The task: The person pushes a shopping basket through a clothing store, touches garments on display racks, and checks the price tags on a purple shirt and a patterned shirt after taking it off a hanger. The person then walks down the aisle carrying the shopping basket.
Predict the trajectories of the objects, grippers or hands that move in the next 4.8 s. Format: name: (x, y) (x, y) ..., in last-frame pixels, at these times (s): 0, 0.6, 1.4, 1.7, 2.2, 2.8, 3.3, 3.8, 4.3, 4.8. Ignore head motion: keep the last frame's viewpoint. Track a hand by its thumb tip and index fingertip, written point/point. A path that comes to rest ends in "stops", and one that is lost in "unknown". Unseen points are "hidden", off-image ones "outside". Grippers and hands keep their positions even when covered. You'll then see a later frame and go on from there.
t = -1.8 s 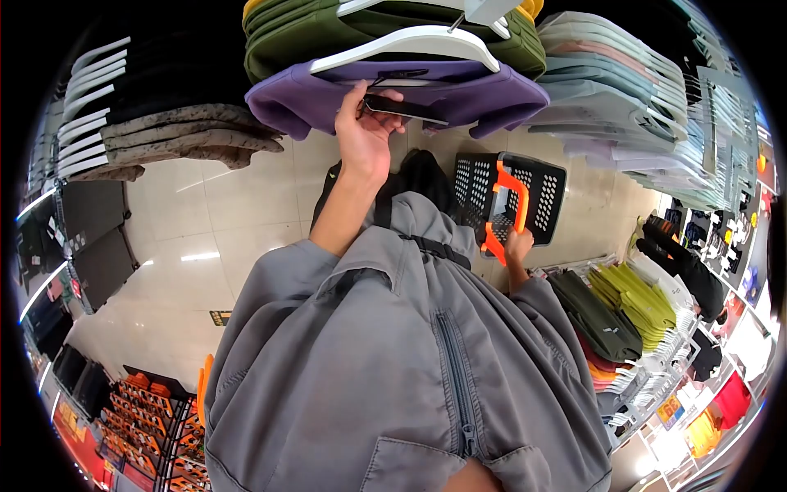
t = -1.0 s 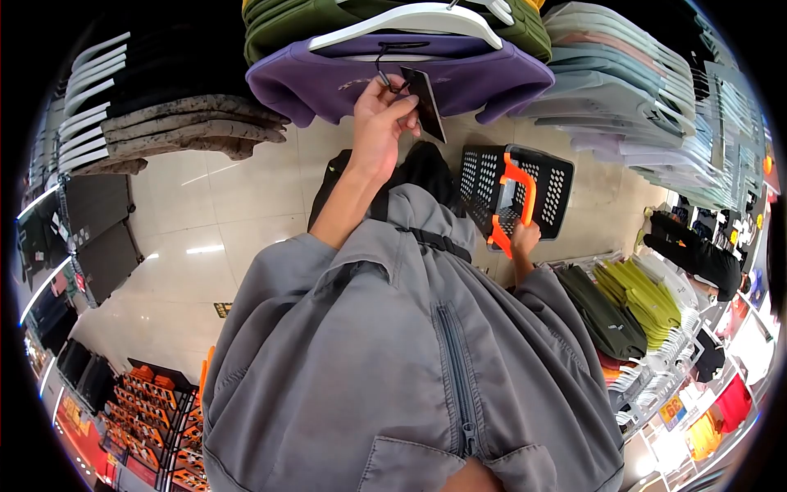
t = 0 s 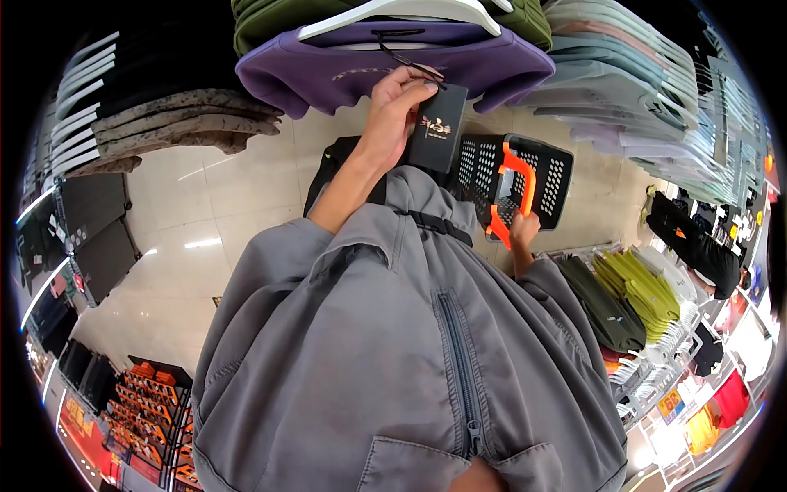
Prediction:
black price tag: (438, 127) (426, 123) (421, 120) (421, 124) (427, 120) (436, 119) (424, 121) (428, 125) (428, 129) (428, 133)
left hand: (433, 82)/(436, 75) (433, 86)/(442, 80) (420, 73)/(439, 76) (423, 87)/(438, 74) (426, 78)/(438, 74) (417, 67)/(436, 72) (412, 71)/(441, 68) (433, 95)/(444, 85) (429, 97)/(442, 89) (434, 98)/(442, 93)

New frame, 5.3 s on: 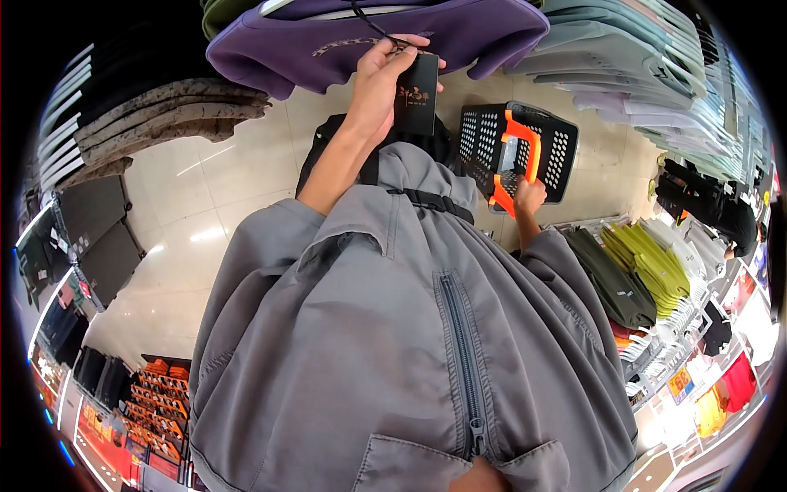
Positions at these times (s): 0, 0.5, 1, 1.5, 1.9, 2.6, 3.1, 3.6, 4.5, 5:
black price tag: (416, 93) (416, 91) (410, 93) (408, 88) (409, 86) (421, 72) (411, 48) outside outside hidden
left hand: (414, 48)/(428, 46) (424, 52)/(427, 44) (410, 62)/(423, 45) (408, 56)/(422, 41) (410, 49)/(423, 39) (418, 48)/(420, 41) (373, 23)/(384, 37) (348, 19)/(355, 21) (389, 13)/(387, 4) (402, 28)/(403, 7)

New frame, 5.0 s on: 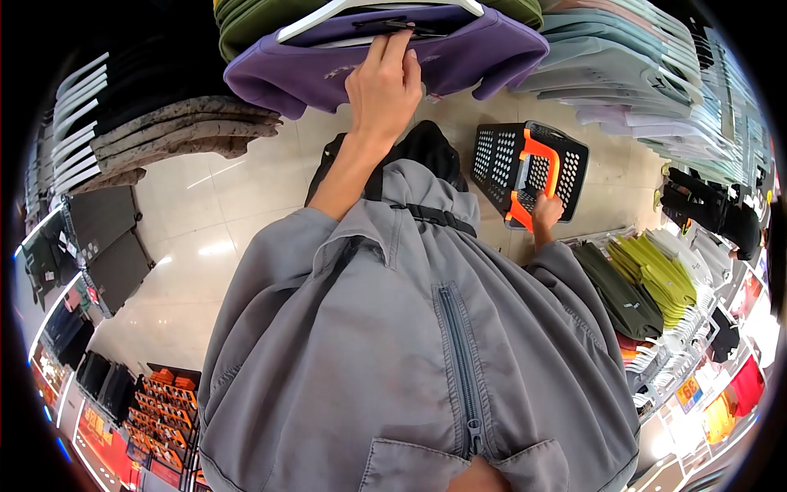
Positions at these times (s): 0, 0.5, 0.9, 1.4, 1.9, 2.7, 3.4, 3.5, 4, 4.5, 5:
left hand: (411, 55)/(411, 34) (405, 58)/(408, 35) (403, 59)/(402, 34) (406, 63)/(399, 31) (403, 62)/(390, 37) (402, 58)/(395, 41) (406, 58)/(401, 37) stops

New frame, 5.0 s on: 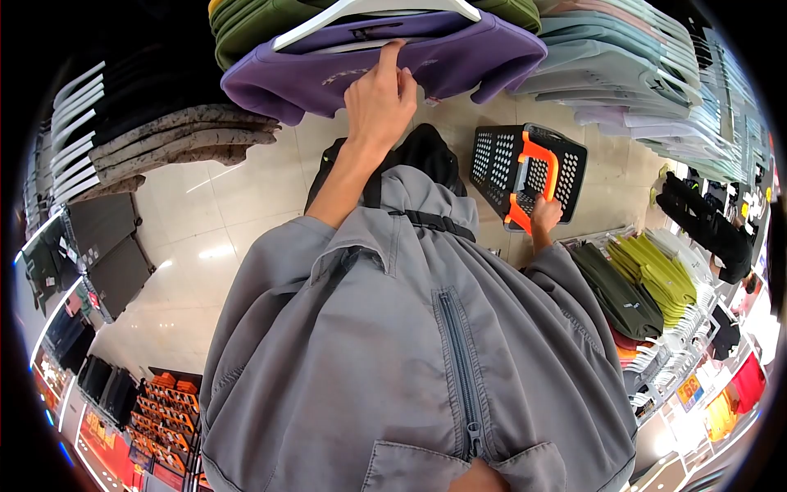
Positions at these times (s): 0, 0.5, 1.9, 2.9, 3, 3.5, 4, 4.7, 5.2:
black shopping basket with orange handle: (529, 173) (529, 174) (527, 175) (507, 176) (506, 176) (473, 198) (448, 217) (417, 216) (347, 211)
left hand: (405, 73)/(400, 45) (404, 74)/(399, 46) (400, 80)/(393, 63) (387, 110)/(379, 118) (393, 123)/(387, 128) (397, 242)/(394, 238) (347, 285)/(346, 281) (188, 221)/(190, 215) (101, 201)/(98, 188)
right hand: (541, 196)/(545, 199) (542, 197)/(545, 200) (540, 196)/(546, 199) (459, 187)/(464, 193) (446, 190)/(452, 194) (402, 224)/(411, 225) (387, 248)/(396, 249) (359, 248)/(372, 249) (326, 236)/(338, 242)

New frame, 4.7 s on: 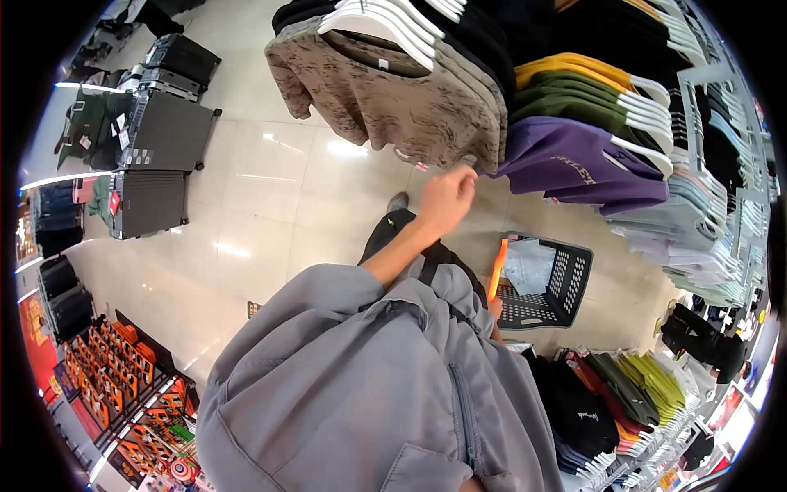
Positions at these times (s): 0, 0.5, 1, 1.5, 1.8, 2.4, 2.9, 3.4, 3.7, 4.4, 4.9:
black shopping basket with orange handle: (541, 282) (515, 255) (498, 242) (498, 244) (497, 246) (501, 248) stops
white price tag with string: hidden hidden hidden (385, 71) (380, 74) (374, 75) (374, 75) (380, 82) (382, 82) (369, 72) (368, 71)
left hand: (471, 184)/(473, 180) (376, 80)/(371, 66) (388, 73)/(382, 66) (392, 83)/(397, 82) (390, 92)/(401, 93) (365, 89)/(375, 88) (341, 81)/(351, 79) (376, 90)/(379, 95) (394, 84)/(397, 98) (352, 73)/(362, 76) (328, 75)/(343, 78)
right hand: (483, 293)/(489, 298) (489, 269)/(492, 278) (481, 273)/(483, 283) (482, 276)/(484, 284) (483, 276)/(487, 284) (486, 277)/(491, 285) stops

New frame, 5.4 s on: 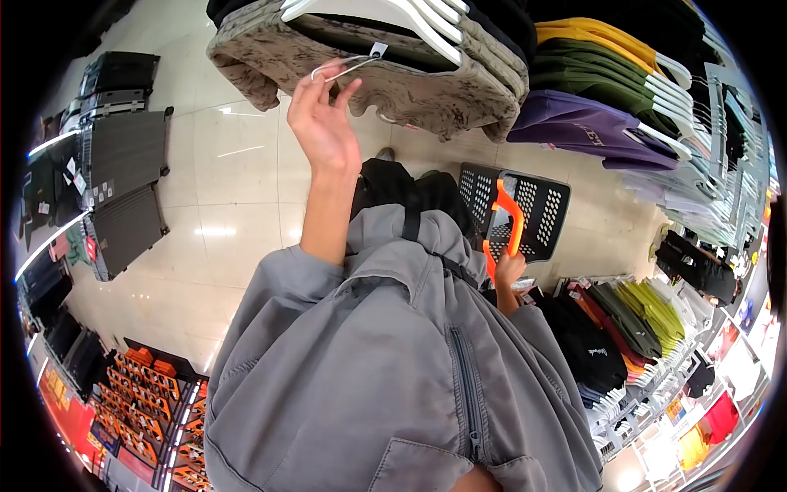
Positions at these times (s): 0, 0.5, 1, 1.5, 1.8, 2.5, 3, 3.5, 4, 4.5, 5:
white price tag with string: (350, 65) (362, 67) (377, 62) (391, 59) (388, 59) (380, 58) (367, 59) (359, 57) (365, 61) (360, 75) (372, 60)
left hand: (314, 79)/(330, 70) (346, 73)/(366, 65) (374, 74)/(367, 53) (401, 67)/(392, 56) (387, 68)/(394, 66) (376, 72)/(384, 44) (353, 78)/(351, 56) (336, 81)/(324, 52) (348, 79)/(349, 63) (362, 84)/(353, 68) (376, 76)/(370, 47)

